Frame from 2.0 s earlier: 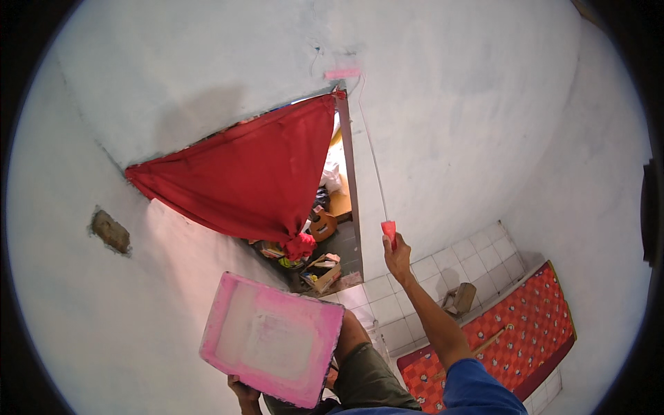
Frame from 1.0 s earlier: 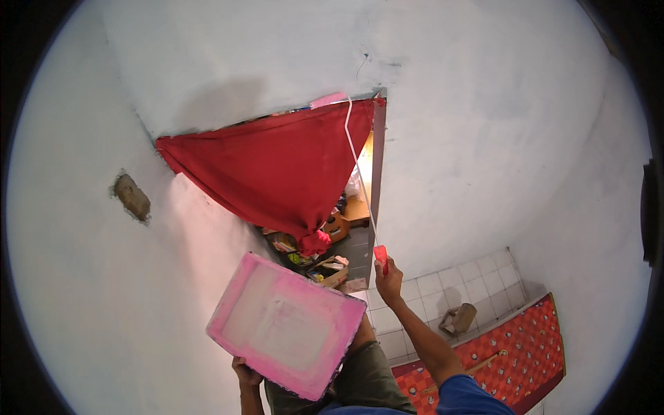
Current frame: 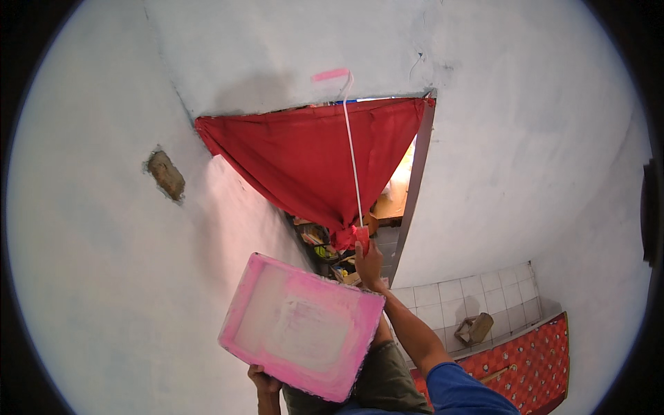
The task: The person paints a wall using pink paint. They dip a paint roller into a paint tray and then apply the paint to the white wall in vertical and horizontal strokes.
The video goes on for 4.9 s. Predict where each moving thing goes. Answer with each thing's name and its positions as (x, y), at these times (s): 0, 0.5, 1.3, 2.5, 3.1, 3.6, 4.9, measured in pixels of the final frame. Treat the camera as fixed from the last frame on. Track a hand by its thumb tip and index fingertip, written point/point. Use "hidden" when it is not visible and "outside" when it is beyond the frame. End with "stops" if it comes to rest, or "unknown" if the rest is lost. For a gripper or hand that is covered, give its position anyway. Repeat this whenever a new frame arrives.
pink paint tray: (302, 326) (317, 326) (333, 314) (333, 318) (336, 320) (337, 319) (326, 319)
long-handled pink paint roller: (354, 166) (400, 173) (391, 315) (410, 329) (469, 343) (441, 336) (410, 310)
left hand: (261, 366)/(263, 347) (274, 364)/(276, 350) (295, 343)/(304, 329) (293, 344)/(302, 328) (292, 346)/(299, 329) (294, 345)/(303, 328) (284, 352)/(288, 335)
right hand: (358, 243)/(365, 240) (416, 266)/(420, 267) (477, 355)/(482, 343) (502, 374)/(511, 361) (566, 387)/(568, 374) (533, 377)/(544, 362) (492, 370)/(504, 363)

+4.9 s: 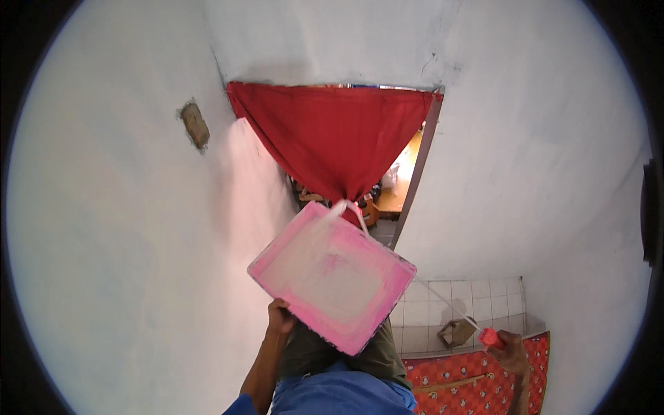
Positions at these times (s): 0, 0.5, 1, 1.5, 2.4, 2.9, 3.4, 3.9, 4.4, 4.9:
pink paint tray: (332, 277) (315, 282) stops
long-handled pink paint roller: (415, 277) (421, 140) (393, 120) (382, 145) (371, 155) (366, 153) (374, 142) (393, 128) (393, 107) (397, 157)
left hand: (285, 305)/(291, 289) (274, 318)/(279, 301) (270, 320)/(276, 303) stops
right hand: (487, 349)/(498, 344) (434, 228)/(430, 233) (391, 189)/(391, 195) (379, 214)/(383, 214) (362, 221)/(365, 221) (359, 218)/(361, 220) (368, 210)/(370, 213) (387, 198)/(389, 200) (387, 175)/(386, 181) (389, 221)/(390, 223)

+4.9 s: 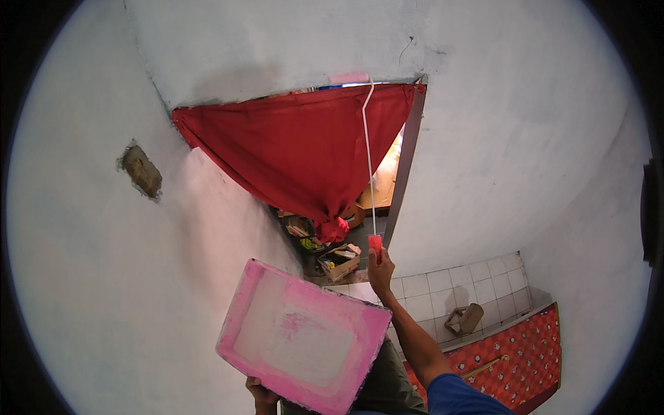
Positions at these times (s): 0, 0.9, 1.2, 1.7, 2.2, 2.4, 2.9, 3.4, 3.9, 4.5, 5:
pink paint tray: (303, 336) (304, 335) (301, 338) (300, 339) (300, 339) (302, 337) (303, 337) (304, 329) (314, 322) (345, 307) (325, 309)
long-handled pink paint roller: (370, 169) (372, 94) (365, 161) (333, 156) (326, 121) (325, 96) (371, 156) (374, 36) (382, 101) (387, 86) (373, 20)
left hand: (258, 381)/(261, 359) (258, 379)/(260, 361) (259, 380)/(262, 362) (260, 385)/(260, 368) (259, 384)/(260, 368) (262, 386)/(263, 366) (262, 383)/(263, 359) (264, 377)/(266, 354) (263, 373)/(271, 350) (296, 351)/(300, 333) (283, 355)/(287, 337)
right hand: (372, 249)/(374, 249) (373, 180)/(377, 183) (368, 243)/(370, 243) (342, 240)/(348, 237) (332, 206)/(339, 208) (333, 182)/(341, 187) (370, 242)/(373, 244) (384, 122)/(389, 134) (397, 195)/(398, 192) (405, 186)/(414, 169) (394, 131)/(410, 108)

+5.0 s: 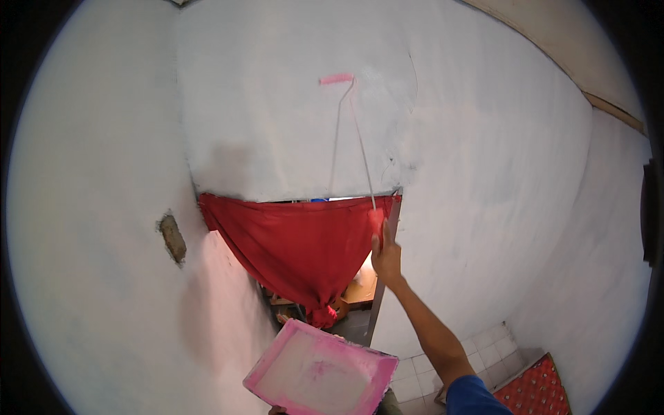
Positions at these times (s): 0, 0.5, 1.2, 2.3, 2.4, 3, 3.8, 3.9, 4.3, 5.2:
long-handled pink paint roller: (364, 159) (350, 61) (340, 32) (376, 179) (376, 174) (375, 43) (392, 252) (411, 263) (411, 344) (385, 378)
right hand: (375, 237)/(386, 221) (360, 120)/(372, 107) (344, 74)/(355, 70) (379, 257)/(391, 242) (380, 252)/(392, 236) (381, 90)/(392, 84) (414, 320)/(418, 314) (430, 344)/(433, 339) (485, 382)/(487, 377) (472, 394)/(475, 384)

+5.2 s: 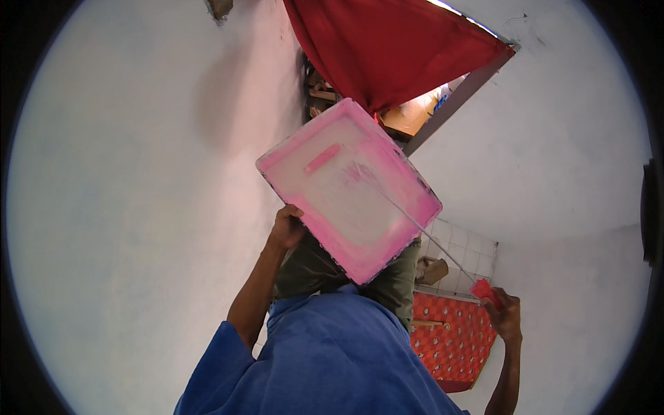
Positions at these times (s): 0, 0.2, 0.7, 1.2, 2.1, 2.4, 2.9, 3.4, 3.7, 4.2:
long-handled pink paint roller: (415, 222) (418, 231) (450, 261) (461, 262) (473, 266) (436, 234) (490, 269) (455, 239) (441, 215) (427, 219)
right hand: (482, 303)/(489, 293) (482, 313)/(489, 303) (511, 339)/(516, 333) (522, 338)/(527, 333) (546, 330)/(554, 330) (519, 303)/(528, 301) (561, 348)/(567, 347) (533, 305)/(543, 307) (516, 279)/(525, 280) (503, 287)/(512, 287)

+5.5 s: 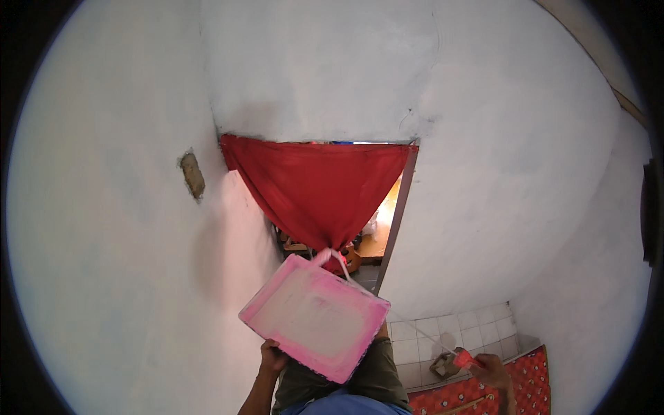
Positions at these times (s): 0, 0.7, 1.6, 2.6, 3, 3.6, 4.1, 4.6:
long-handled pink paint roller: (399, 314) (393, 133) (367, 99) (355, 2) (347, 10) outside (340, 72) (369, 92)
left hand: (277, 343)/(283, 329) (270, 351)/(274, 337) (274, 355)/(282, 340) stops
right hand: (469, 365)/(474, 367) (402, 206)/(400, 211) (367, 162)/(372, 169) (355, 35)/(358, 50) (351, 45)/(354, 62) (338, 32)/(345, 47) (343, 129)/(350, 137) (368, 155)/(371, 164)

